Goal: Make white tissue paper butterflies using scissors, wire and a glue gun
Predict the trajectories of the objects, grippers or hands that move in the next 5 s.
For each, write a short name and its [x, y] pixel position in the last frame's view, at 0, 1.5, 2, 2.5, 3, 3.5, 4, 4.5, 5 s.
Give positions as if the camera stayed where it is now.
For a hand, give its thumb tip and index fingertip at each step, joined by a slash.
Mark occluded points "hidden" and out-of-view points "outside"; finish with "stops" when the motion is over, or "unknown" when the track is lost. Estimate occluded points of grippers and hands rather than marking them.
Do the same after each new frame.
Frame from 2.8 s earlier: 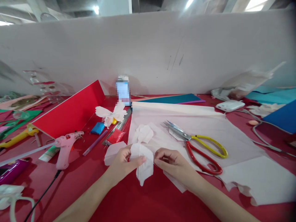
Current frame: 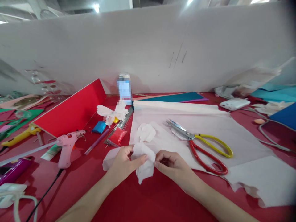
white tissue paper wing: [144, 162] [145, 163] [148, 154] [152, 148] [153, 146] [151, 146] [153, 143] [170, 132] [177, 133]
left hand: [149, 155]/[147, 157] [141, 146]/[139, 153] [149, 157]/[148, 163] [150, 156]/[144, 166] [146, 152]/[146, 156] [146, 149]/[141, 163] [139, 144]/[142, 150] [126, 135]/[126, 129] [107, 157]/[105, 150]
right hand: [153, 163]/[158, 167] [153, 164]/[158, 168] [157, 156]/[161, 162] [161, 151]/[164, 157] [163, 149]/[166, 156] [160, 151]/[163, 157] [164, 148]/[166, 155] [178, 136]/[181, 141] [184, 136]/[189, 140]

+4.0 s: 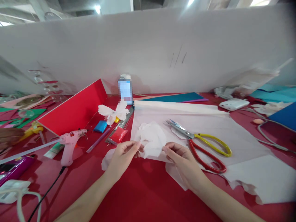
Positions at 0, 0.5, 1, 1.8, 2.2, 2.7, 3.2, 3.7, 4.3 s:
white tissue paper wing: [153, 142] [170, 131] [177, 132] [184, 127] [158, 139] [147, 136] [144, 135] [140, 133] [143, 137]
white tissue paper wing: [108, 159] [108, 159] [109, 154] [170, 150] [170, 153] [170, 153] [170, 153] [170, 153] hidden
white tissue paper wing: [179, 134] [179, 134] [179, 134] [179, 134] [179, 134] [179, 134] [179, 134] [182, 130] [161, 136]
scissors with red and yellow handles: [198, 143] [198, 143] [198, 143] [198, 143] [198, 143] [199, 140] [218, 139] [218, 141] [218, 141]
left hand: [140, 142]/[142, 149] [127, 134]/[127, 128] [108, 155]/[106, 149] [169, 171]/[173, 152] [152, 136]/[148, 126] [145, 132]/[142, 127] [140, 128]/[136, 124] [134, 125]/[133, 123] [138, 127]/[137, 125]
right hand: [164, 146]/[166, 153] [177, 135]/[181, 140] [183, 135]/[189, 139] [192, 129]/[198, 136] [169, 139]/[173, 145] [186, 135]/[185, 127] [204, 127]/[206, 120] [177, 135]/[183, 125] [155, 132]/[154, 132]

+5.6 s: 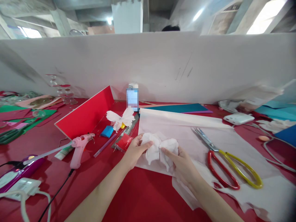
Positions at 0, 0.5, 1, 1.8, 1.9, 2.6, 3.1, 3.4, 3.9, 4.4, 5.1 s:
left hand: [153, 141]/[150, 136] [158, 150]/[153, 142] [154, 145]/[153, 140] [153, 145]/[152, 140] [154, 145]/[152, 140] [158, 149]/[154, 143] [160, 149]/[156, 141] [158, 150]/[155, 144] [159, 151]/[156, 144] [157, 146]/[154, 143] [155, 146]/[153, 143]
right hand: [162, 147]/[161, 144] [162, 146]/[161, 147] [164, 146]/[162, 149] [163, 146]/[163, 149] [162, 146]/[162, 147] [161, 146]/[162, 147] [164, 146]/[163, 148] [162, 146]/[161, 150] [162, 147]/[161, 149] [162, 148]/[162, 152] [161, 148]/[161, 148]

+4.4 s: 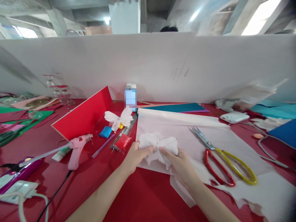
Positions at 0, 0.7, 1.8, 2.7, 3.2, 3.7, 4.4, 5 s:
left hand: [155, 146]/[152, 142] [153, 145]/[151, 143] [149, 144]/[149, 142] [156, 153]/[156, 146] [151, 147]/[148, 144] [151, 144]/[149, 142] [152, 145]/[148, 141] [156, 151]/[153, 144]
right hand: [160, 147]/[160, 151] [159, 148]/[159, 148] [164, 143]/[162, 144] [159, 148]/[158, 147] [159, 147]/[158, 147] [165, 145]/[164, 143] [161, 147]/[159, 145] [160, 147]/[159, 144]

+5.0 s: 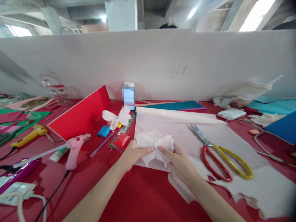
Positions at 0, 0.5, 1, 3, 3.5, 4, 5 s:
white tissue paper wing: [146, 147] [146, 147] [146, 147] [123, 171] stops
white tissue paper wing: [164, 148] [163, 148] [164, 148] [160, 154] [161, 155] [160, 155] [140, 163]
pink glue gun: [75, 146] [75, 146] [75, 146] hidden hidden [107, 158] [99, 160]
right hand: [158, 145]/[157, 142] [158, 145]/[156, 143] [158, 144]/[157, 142] [156, 147]/[155, 150] [157, 148]/[156, 151] [157, 148]/[155, 151] [140, 153]/[142, 157]

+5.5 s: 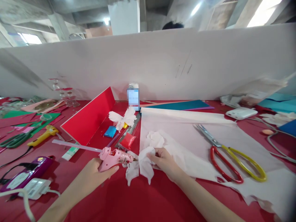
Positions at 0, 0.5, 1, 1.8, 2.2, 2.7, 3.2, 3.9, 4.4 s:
left hand: [117, 165]/[108, 170] [117, 166]/[103, 174] [115, 165]/[104, 175] [117, 167]/[110, 172] [115, 166]/[105, 174] [113, 168]/[99, 175] [116, 166]/[108, 173] [116, 165]/[114, 167] [118, 168]/[114, 173]
right hand: [145, 155]/[148, 158] [147, 157]/[148, 160] [148, 157]/[150, 160] [149, 158]/[151, 162] [150, 159]/[147, 153] [145, 179]/[140, 180] [143, 185]/[139, 179] [152, 186]/[137, 175] [151, 186]/[136, 176]

